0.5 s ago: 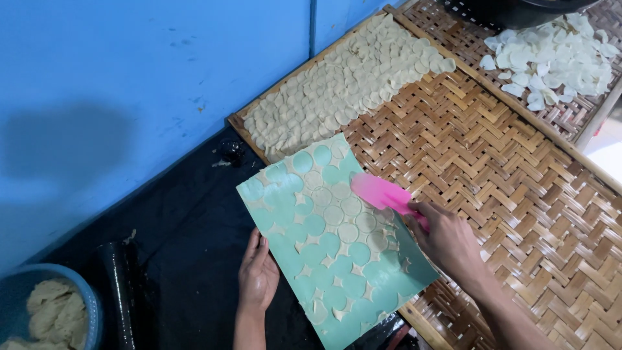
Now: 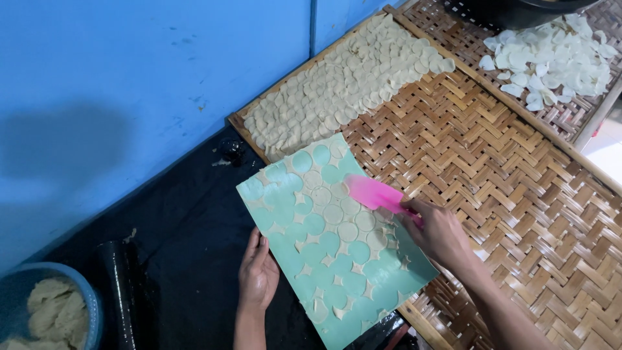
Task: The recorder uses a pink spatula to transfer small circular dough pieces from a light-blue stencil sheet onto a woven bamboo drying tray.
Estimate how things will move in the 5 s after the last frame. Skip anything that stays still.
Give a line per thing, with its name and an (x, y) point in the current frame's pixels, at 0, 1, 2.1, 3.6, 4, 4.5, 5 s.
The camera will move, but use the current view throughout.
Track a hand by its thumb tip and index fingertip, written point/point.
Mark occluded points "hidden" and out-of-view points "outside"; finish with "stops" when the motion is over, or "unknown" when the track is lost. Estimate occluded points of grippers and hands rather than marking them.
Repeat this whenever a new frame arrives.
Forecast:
pink spatula: (377, 194) (386, 168) (314, 222) (448, 84) (453, 81) (460, 74) (362, 182)
small round dough piece: (340, 191) (365, 151) (283, 223) (435, 68) stops
left hand: (262, 238)/(269, 219) (263, 238)/(268, 220) (274, 239)/(277, 232) (273, 234)/(282, 229) (273, 236)/(283, 230) (273, 235)/(276, 219) (267, 235)/(263, 214)
right hand: (402, 217)/(403, 207) (411, 199)/(406, 199) (352, 239)/(345, 236) (454, 104)/(460, 104) (462, 106)/(466, 99) (464, 117)/(472, 94) (387, 207)/(388, 193)

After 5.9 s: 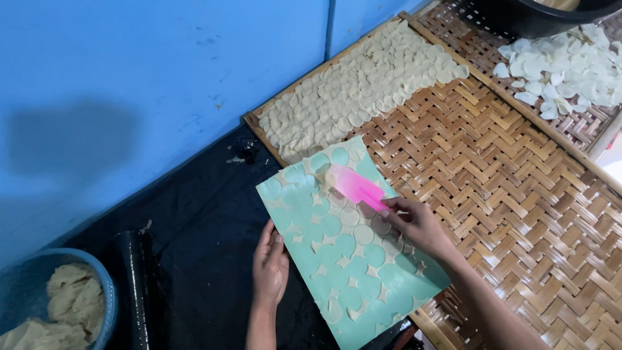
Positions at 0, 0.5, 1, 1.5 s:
pink spatula: (356, 188) (335, 222) (420, 133) (458, 92)
small round dough piece: (329, 179) (307, 222) (396, 116) (441, 79)
left hand: (279, 236)/(278, 216) (282, 237)/(267, 210) stops
right hand: (384, 215)/(381, 205) (375, 238)/(367, 230) (435, 162)/(436, 156) (461, 116)/(466, 113)

